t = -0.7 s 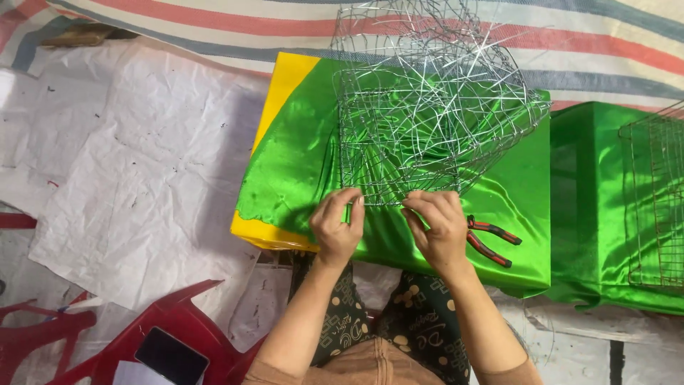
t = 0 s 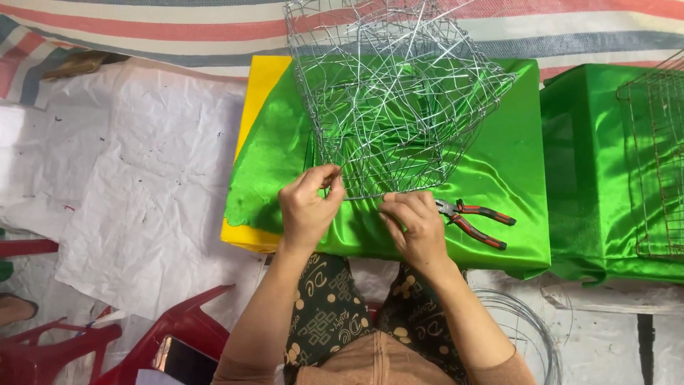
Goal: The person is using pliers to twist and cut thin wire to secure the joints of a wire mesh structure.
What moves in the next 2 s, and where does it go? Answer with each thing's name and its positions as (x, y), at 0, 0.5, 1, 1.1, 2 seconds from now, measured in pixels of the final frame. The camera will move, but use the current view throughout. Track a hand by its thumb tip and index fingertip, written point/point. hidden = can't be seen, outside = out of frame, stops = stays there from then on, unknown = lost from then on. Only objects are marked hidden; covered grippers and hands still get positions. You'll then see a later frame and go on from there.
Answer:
right hand: (382, 210)/(381, 207) (393, 174)/(386, 166) (393, 175)/(386, 168) (391, 175)/(386, 169) (377, 185)/(375, 178)

